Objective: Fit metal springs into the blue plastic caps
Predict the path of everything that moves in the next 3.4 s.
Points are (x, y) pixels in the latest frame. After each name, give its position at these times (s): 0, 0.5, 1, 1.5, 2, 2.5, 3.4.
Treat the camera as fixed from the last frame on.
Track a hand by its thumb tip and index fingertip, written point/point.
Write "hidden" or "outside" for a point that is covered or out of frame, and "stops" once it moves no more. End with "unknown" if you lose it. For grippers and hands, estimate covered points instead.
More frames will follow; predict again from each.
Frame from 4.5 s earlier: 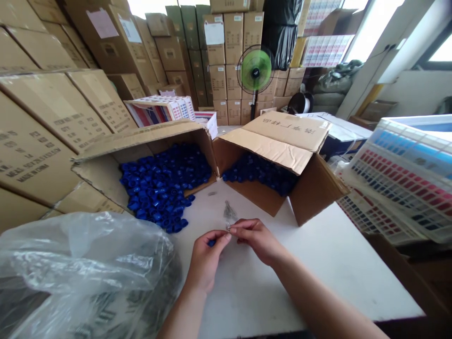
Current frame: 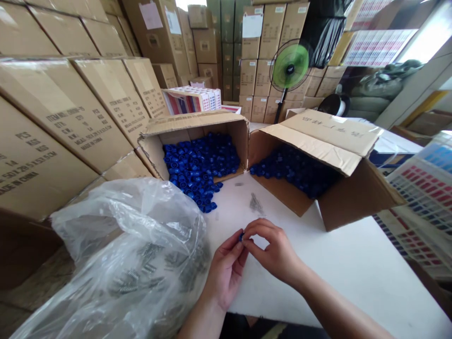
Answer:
blue plastic cap: (242, 236) (243, 240) (243, 240) (239, 234) (253, 233) (255, 232) (267, 238)
blue plastic cap: hidden hidden (217, 201) (252, 215) (260, 223) (261, 225) (273, 237)
left hand: (242, 244)/(240, 231) (242, 246)/(239, 233) (238, 249)/(234, 235) (238, 240)/(236, 228) (249, 237)/(247, 225) (253, 237)/(248, 225) (266, 245)/(262, 234)
right hand: (248, 241)/(245, 240) (230, 202)/(229, 203) (207, 212)/(211, 204) (256, 219)/(248, 209) (264, 223)/(256, 217) (266, 224)/(259, 221) (272, 249)/(270, 239)

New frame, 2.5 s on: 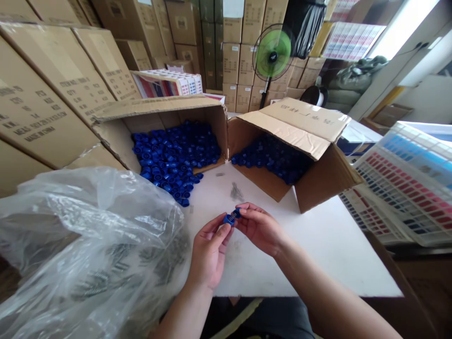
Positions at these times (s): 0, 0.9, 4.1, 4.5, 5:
blue plastic cap: (229, 220) (239, 227) hidden (330, 233) (330, 233)
blue plastic cap: (237, 213) (244, 225) hidden (335, 234) (335, 234)
blue plastic cap: hidden hidden hidden (205, 212) (211, 234)
left hand: (229, 225)/(226, 214) (242, 231)/(240, 222) (222, 270)/(231, 260) (208, 218)/(206, 209) (206, 234)/(207, 229)
right hand: (242, 212)/(237, 209) (247, 235)/(247, 225) (259, 165)/(259, 164) (214, 222)/(210, 224) (195, 196)/(191, 187)

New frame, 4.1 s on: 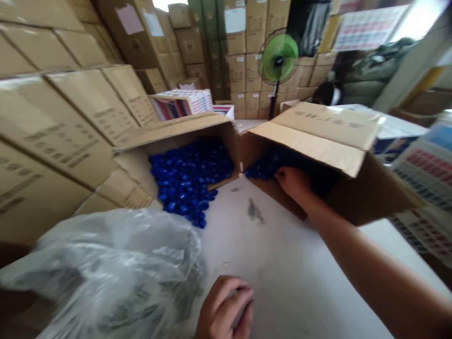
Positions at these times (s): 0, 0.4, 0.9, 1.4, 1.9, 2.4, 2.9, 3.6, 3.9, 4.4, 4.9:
blue plastic cap: hidden (223, 237) (231, 263) (231, 252) (242, 237) (241, 239) (240, 240) (240, 238) (241, 239) (245, 243) (248, 250)
blue plastic cap: hidden hidden hidden (246, 234) (255, 234) (266, 234) (261, 233) (255, 233) (252, 236) (252, 241) (253, 249)
left hand: (246, 308)/(255, 298) (226, 244)/(223, 232) (226, 264)/(226, 255) (228, 254)/(228, 242) (240, 243)/(238, 232) (240, 245)/(238, 231) (239, 245)/(237, 231) (239, 246)/(237, 232) (240, 244)/(237, 232) (245, 250)/(243, 237) (249, 255)/(247, 243)
right hand: (276, 177)/(276, 175) (233, 250)/(228, 251) (211, 214)/(207, 204) (246, 237)/(247, 231) (256, 224)/(256, 218) (246, 236)/(245, 228) (255, 236)/(244, 230) (257, 240)/(249, 229) (255, 244)/(246, 232) (254, 250)/(246, 238) (254, 260)/(245, 246)

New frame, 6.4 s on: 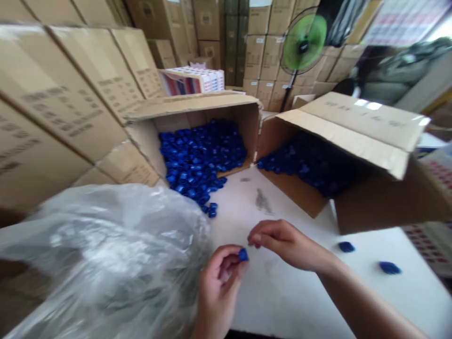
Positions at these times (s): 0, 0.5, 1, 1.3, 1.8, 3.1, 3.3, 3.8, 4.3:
blue plastic cap: (243, 254) (248, 262) (246, 241) (247, 245) (247, 250) (257, 255) (255, 257) (261, 261) (265, 264)
blue plastic cap: hidden hidden hidden hidden hidden (270, 262) (271, 265) (276, 259) (279, 272)
small metal spring: hidden hidden (257, 238) (256, 247) (247, 252) (261, 263) (263, 265) hidden hidden
left hand: (245, 265)/(239, 253) (250, 269)/(246, 257) (247, 251)/(243, 240) (250, 254)/(245, 241) (242, 261)/(240, 248) (259, 273)/(249, 258) (256, 272)/(249, 259) (266, 279)/(257, 264) (272, 285)/(261, 268)
right hand: (255, 235)/(251, 244) (271, 214)/(266, 215) (261, 242)/(257, 235) (263, 249)/(254, 235) (256, 232)/(250, 220) (273, 279)/(262, 253) (275, 281)/(263, 255) (282, 268)/(266, 247) (283, 289)/(268, 264)

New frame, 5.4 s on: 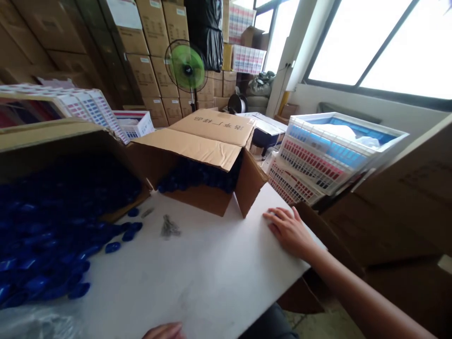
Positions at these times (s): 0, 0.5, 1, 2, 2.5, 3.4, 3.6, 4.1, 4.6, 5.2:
blue plastic cap: hidden hidden hidden (147, 323) (141, 335) (136, 312) (149, 299) (153, 302) (142, 306) (131, 310)
small metal spring: (148, 212) (148, 212) (148, 212) (148, 212) (155, 229) (169, 265) (170, 265) (175, 274) (183, 263) (170, 271)
right hand: (272, 223)/(264, 215) (258, 211)/(255, 210) (224, 191)/(221, 188) (145, 290)/(158, 282) (135, 227)/(136, 223) (170, 260)/(163, 253) (164, 268)/(163, 270) (165, 277)/(174, 276) (174, 263)/(178, 264) (156, 251)/(153, 246)

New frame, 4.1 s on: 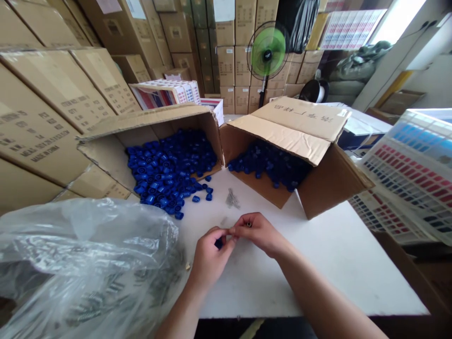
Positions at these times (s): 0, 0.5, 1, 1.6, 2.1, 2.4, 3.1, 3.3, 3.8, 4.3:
blue plastic cap: (220, 242) (213, 240) (207, 239) (203, 240) (203, 241) (204, 241) (206, 246) (207, 247) stops
blue plastic cap: (209, 197) (209, 197) (209, 197) (209, 197) (209, 197) (209, 197) (210, 232) (215, 231) (217, 236) (219, 239)
small metal spring: (228, 233) (234, 227) (224, 229) (213, 230) (212, 231) (214, 236) (217, 235) (219, 237) stops
right hand: (231, 229)/(233, 233) (237, 223)/(236, 225) (227, 209)/(223, 204) (204, 234)/(208, 231) (206, 240)/(207, 239) (211, 203)/(210, 196) (213, 234)/(211, 226) (217, 233)/(214, 225) (218, 237)/(215, 229) (212, 246)/(211, 239)

